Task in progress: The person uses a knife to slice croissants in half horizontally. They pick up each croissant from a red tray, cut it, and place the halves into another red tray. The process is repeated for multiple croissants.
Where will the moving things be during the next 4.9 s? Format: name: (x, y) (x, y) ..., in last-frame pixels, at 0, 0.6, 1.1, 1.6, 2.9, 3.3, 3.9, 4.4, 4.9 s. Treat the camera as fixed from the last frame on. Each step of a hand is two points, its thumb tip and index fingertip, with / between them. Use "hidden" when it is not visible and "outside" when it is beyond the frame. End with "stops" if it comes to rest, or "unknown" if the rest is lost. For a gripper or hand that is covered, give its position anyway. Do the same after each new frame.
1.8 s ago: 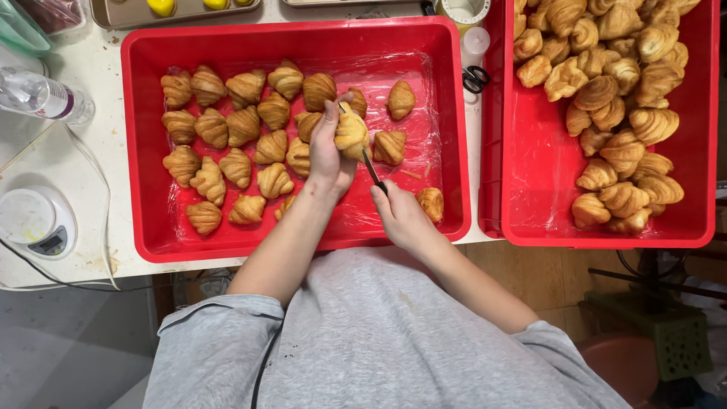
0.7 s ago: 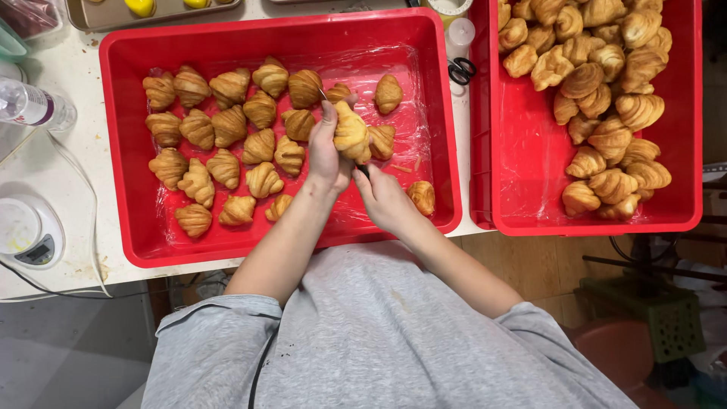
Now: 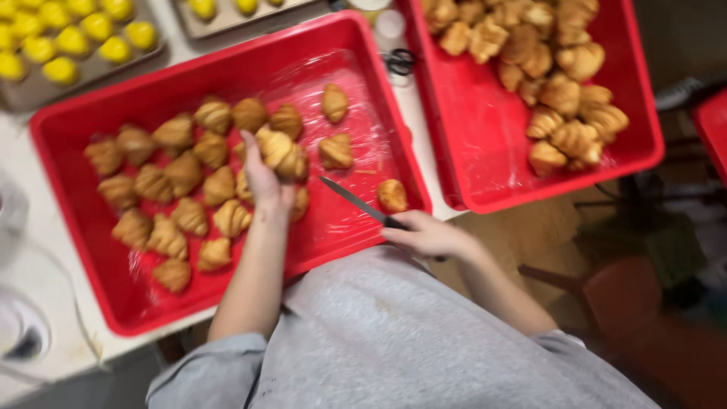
black-handled knife: (363, 207) (625, 53) (563, 68) (371, 147) (286, 174) (286, 173) (293, 176) (298, 188) (300, 190)
golden mini croissant: (279, 152) (365, 204) stops
pale mini croissant: (580, 60) (589, 61) (515, 92) (316, 159) (259, 161) (264, 160) (274, 158) (269, 154) (278, 156)
left hand: (243, 138)/(269, 125) (342, 163)/(338, 151) (370, 147)/(377, 139) (301, 144)/(318, 135) (217, 133)/(253, 135) (219, 131)/(257, 133) (229, 133)/(267, 134) (221, 129)/(264, 125) (226, 131)/(272, 125)
right hand: (382, 232)/(394, 239) (568, 66)/(606, 66) (505, 120)/(531, 98) (374, 187)/(364, 192) (310, 208)/(316, 215) (305, 206)/(310, 212) (302, 198)/(306, 199) (305, 205)/(312, 211) (308, 207)/(314, 212)

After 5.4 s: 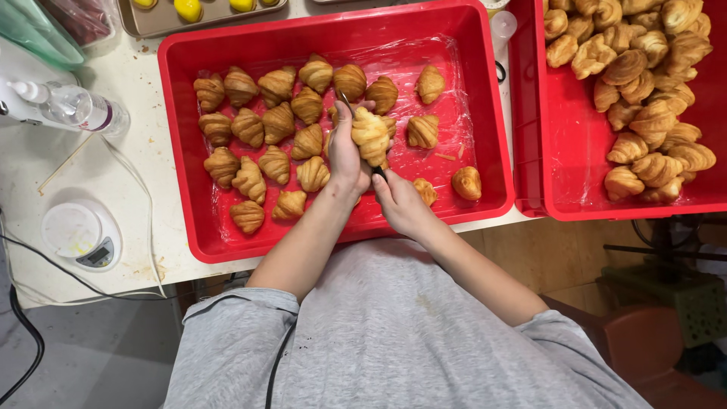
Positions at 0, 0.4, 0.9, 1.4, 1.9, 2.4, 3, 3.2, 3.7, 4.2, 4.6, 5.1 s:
black-handled knife: (374, 166) (380, 167) (490, 201) (672, 69) (682, 49) (494, 168) (429, 146) (416, 153) (412, 152) (398, 139) (390, 139) (390, 142)
pale mini croissant: (370, 136) (376, 138) (393, 166) (424, 170) stops
browned mini croissant: (625, 67) (625, 67) (625, 67) (625, 67) (640, 76) (437, 131) (400, 132) (399, 130) (396, 131) stops
left hand: (334, 103)/(370, 105) (341, 104)/(376, 105) (402, 135)/(399, 138) (424, 144)/(419, 134) (411, 129)/(410, 119) (411, 111)/(453, 122) (370, 97)/(408, 111) (367, 97)/(403, 112) (366, 97)/(400, 113) (355, 101)/(395, 113) (351, 106)/(391, 116) (348, 104)/(387, 115)
right hand: (374, 177)/(377, 185) (383, 182)/(384, 193) (497, 226)/(491, 225) (623, 94)/(657, 95) (622, 78)/(686, 59) (460, 174)/(482, 134) (438, 173)/(430, 184) (430, 185)/(423, 199) (424, 183)/(418, 196) (411, 174)/(410, 187) (407, 173)/(407, 185) (406, 172)/(406, 182)

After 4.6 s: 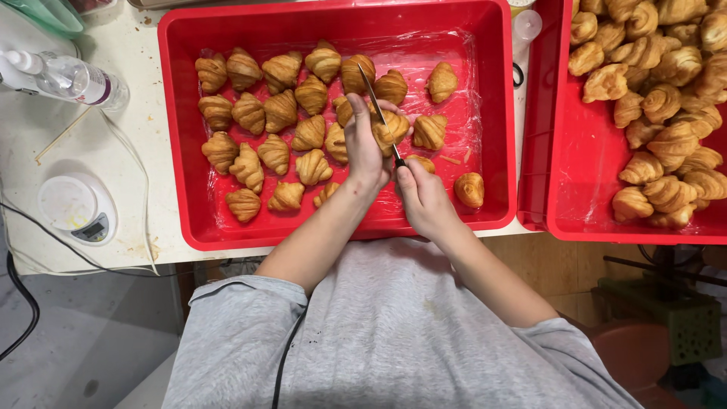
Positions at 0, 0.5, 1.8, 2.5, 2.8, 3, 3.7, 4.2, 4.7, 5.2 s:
black-handled knife: (387, 136) (387, 139) (385, 149) (386, 152) (386, 152) (391, 153) (679, 147) outside (524, 117) (507, 109)
browned mini croissant: (389, 130) (388, 129) (380, 126) (383, 132) (386, 133) (391, 134) (444, 153) (444, 153) hidden hidden
golden mini croissant: (674, 145) (674, 145) (674, 145) (674, 145) (674, 145) (674, 145) (674, 145) (697, 131) (472, 143) (442, 145)
left hand: (348, 99)/(390, 113) (346, 97)/(386, 111) (337, 97)/(381, 99) (342, 99)/(385, 102) (345, 102)/(387, 105) (352, 101)/(390, 106) (423, 124)/(417, 112) (415, 111)/(414, 101) (462, 141)/(461, 124) (424, 141)/(440, 126)
right hand: (402, 172)/(402, 184) (402, 171)/(401, 182) (399, 175)/(401, 185) (398, 171)/(402, 182) (398, 170)/(401, 179) (403, 173)/(403, 184) (642, 161)/(647, 176) (670, 127)/(706, 133) (480, 159)/(487, 141) (469, 152)/(464, 142)

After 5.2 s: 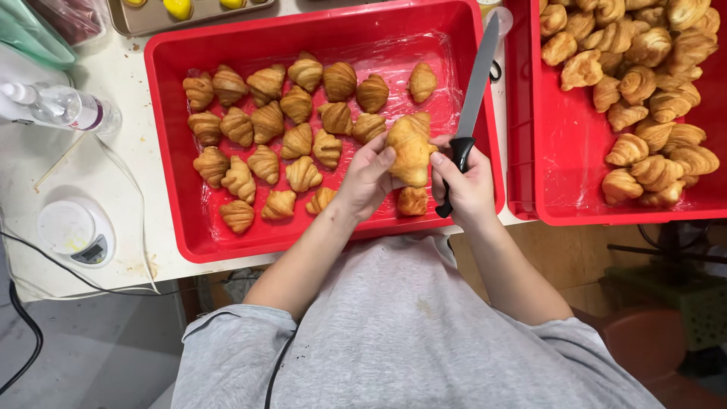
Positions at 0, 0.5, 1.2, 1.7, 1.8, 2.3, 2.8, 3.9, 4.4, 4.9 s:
black-handled knife: (470, 111) (476, 114) (481, 115) (477, 113) (470, 117) (482, 113) (562, 100) (475, 102) (449, 100) (416, 149)
golden mini croissant: (410, 150) (406, 148) (413, 149) (410, 155) (410, 156) (407, 156) (389, 143) (418, 143) (416, 163) (384, 149)
left hand: (389, 148)/(407, 131) (401, 156)/(397, 123) (410, 157)/(404, 122) (419, 165)/(415, 135) (423, 168)/(415, 139) (422, 165)/(412, 138) (360, 120)/(402, 127) (397, 154)/(400, 130) (412, 165)/(418, 148) (365, 118)/(389, 124)
right hand: (437, 155)/(432, 146) (435, 156)/(436, 153) (442, 154)/(442, 158) (440, 156)/(440, 160) (437, 159)/(440, 163) (452, 157)/(451, 162) (519, 126)/(517, 131) (438, 150)/(448, 141) (426, 154)/(434, 141) (432, 180)/(415, 195)

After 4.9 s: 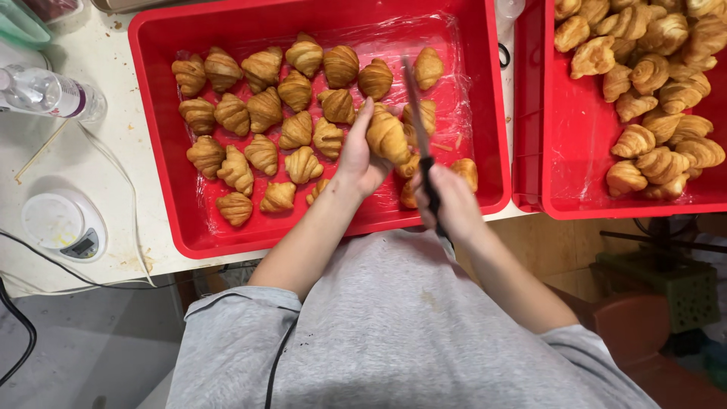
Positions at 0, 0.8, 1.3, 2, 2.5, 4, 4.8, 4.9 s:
black-handled knife: (420, 134) (390, 142) (374, 132) (367, 128) (369, 145) (419, 190) (698, 90) (702, 70)
golden mini croissant: (387, 135) (378, 131) (365, 126) (365, 123) (361, 117) (357, 110) (425, 110) (425, 110)
left hand: (368, 102)/(392, 109) (353, 94)/(382, 104) (335, 92)/(364, 97) (333, 92)/(363, 92) (327, 90)/(362, 86) (332, 92)/(356, 92) (476, 118)/(472, 95) (476, 109)/(472, 87)
right hand: (437, 166)/(418, 182) (407, 181)/(394, 194) (392, 175)/(382, 190) (385, 169)/(379, 184) (382, 169)/(377, 181) (428, 224)/(435, 234) (646, 110)/(653, 115) (643, 98)/(675, 96)

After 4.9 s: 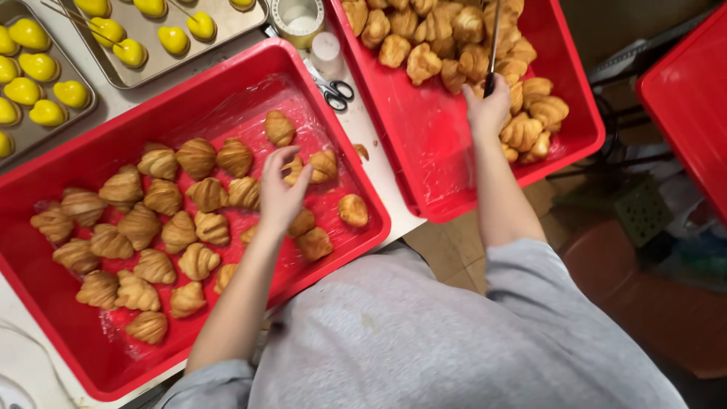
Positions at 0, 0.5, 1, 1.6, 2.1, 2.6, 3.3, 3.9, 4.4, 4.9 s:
black-handled knife: (494, 50) (496, 39) (381, 129) (295, 185) (298, 173) (378, 112) (307, 161) (356, 127) (293, 134) (290, 148)
plump mini croissant: (474, 61) (471, 64) (334, 166) (279, 198) (280, 199) (281, 187) (291, 193) (287, 179) (286, 186) (261, 193)
left hand: (309, 167)/(297, 150) (299, 157)/(289, 144) (302, 164)/(320, 149) (252, 201)/(258, 180) (252, 200)/(261, 179) (244, 191)/(264, 180) (257, 195)/(273, 181) (252, 189)/(270, 175) (266, 204)/(268, 180) (216, 201)/(251, 187)
right hand: (464, 87)/(487, 78) (461, 76)/(480, 68) (351, 183)/(357, 164) (287, 209)/(287, 205) (287, 204)/(292, 202) (361, 155)/(364, 142) (296, 197)/(299, 196) (339, 170)/(340, 166) (282, 190)/(286, 176) (292, 188)/(293, 195)

